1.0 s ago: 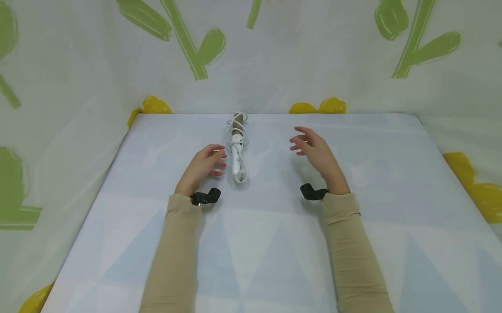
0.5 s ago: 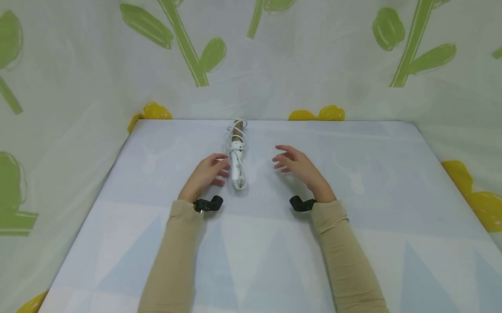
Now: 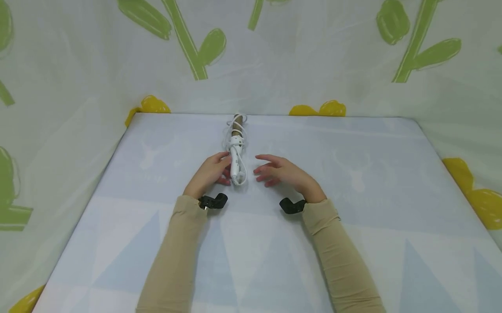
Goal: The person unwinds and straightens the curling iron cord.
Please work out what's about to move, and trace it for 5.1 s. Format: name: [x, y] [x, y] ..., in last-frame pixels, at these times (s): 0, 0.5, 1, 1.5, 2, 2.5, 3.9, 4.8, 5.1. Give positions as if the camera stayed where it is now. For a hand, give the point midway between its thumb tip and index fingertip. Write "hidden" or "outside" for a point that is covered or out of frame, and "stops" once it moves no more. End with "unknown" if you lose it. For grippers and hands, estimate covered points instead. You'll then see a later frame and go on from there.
white and gold curling iron with cord: [236, 147] [236, 147] [237, 147] [238, 146] [244, 146] [247, 147] [252, 148] [244, 145] [247, 145]
left hand: [229, 156] [232, 154] [232, 151] [235, 153] [241, 155] stops
right hand: [257, 164] [238, 171] [237, 174] [238, 171] [243, 170] [244, 170] [246, 169] [250, 165] [251, 164]

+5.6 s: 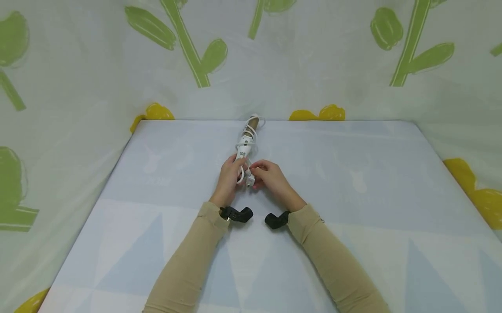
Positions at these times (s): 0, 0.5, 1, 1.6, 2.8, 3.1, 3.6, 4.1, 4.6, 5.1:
white and gold curling iron with cord: [245, 147] [237, 140] [252, 143] [257, 142] [269, 148] [273, 151] [281, 159] [285, 167] stops
left hand: [243, 157] [240, 156] [248, 157] [255, 157] [259, 158] [263, 160] [268, 164] [272, 169] stops
right hand: [248, 170] [250, 178] [264, 172] [278, 166] [293, 156] [303, 150] [312, 146] [324, 135] [327, 134] [328, 131]

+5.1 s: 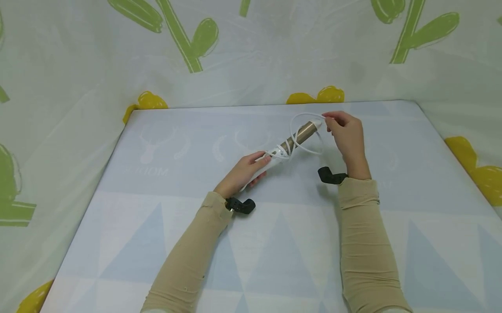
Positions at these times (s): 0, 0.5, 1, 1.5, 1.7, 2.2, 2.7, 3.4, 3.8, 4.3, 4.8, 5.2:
white and gold curling iron with cord: [280, 152] [272, 143] [262, 138] [266, 137] [270, 139] [279, 146] [283, 152] [288, 159] [290, 164] [291, 168] [290, 168] [288, 164]
left hand: [269, 156] [262, 149] [255, 144] [256, 145] [259, 146] [267, 153] [270, 156] [274, 161] [278, 165] stops
right hand: [325, 115] [320, 114] [320, 118] [321, 122] [322, 124] [333, 123] [344, 123] [342, 124] [344, 120] [340, 114] [334, 110] [326, 111]

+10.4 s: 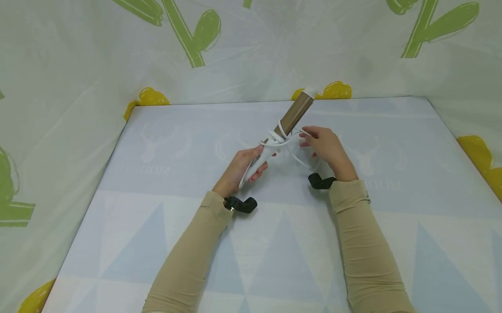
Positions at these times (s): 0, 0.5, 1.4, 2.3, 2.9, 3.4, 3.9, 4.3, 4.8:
white and gold curling iron with cord: [276, 137] [285, 152] [292, 160] [290, 158] [286, 152] [283, 150] [281, 148] [279, 146] [276, 141]
left hand: [266, 152] [271, 164] [275, 170] [273, 170] [273, 164] [272, 159] [268, 159] [267, 157] [265, 152]
right hand: [303, 132] [318, 125] [335, 109] [346, 99] [358, 96] [363, 98] [360, 100] [361, 99] [358, 102]

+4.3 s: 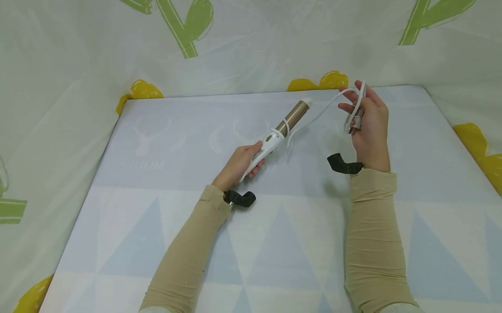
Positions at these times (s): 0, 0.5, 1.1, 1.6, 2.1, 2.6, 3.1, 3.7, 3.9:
white and gold curling iron with cord: [275, 138] [271, 133] [267, 129] [264, 127] [268, 131] [272, 134] [277, 137] [280, 141] hidden
left hand: [262, 149] [261, 144] [259, 141] [257, 139] [260, 143] [263, 146] [263, 152] [265, 155] unknown
right hand: [358, 88] [354, 91] [356, 92] [348, 91] [340, 96] [334, 99] [330, 100] [328, 101] unknown

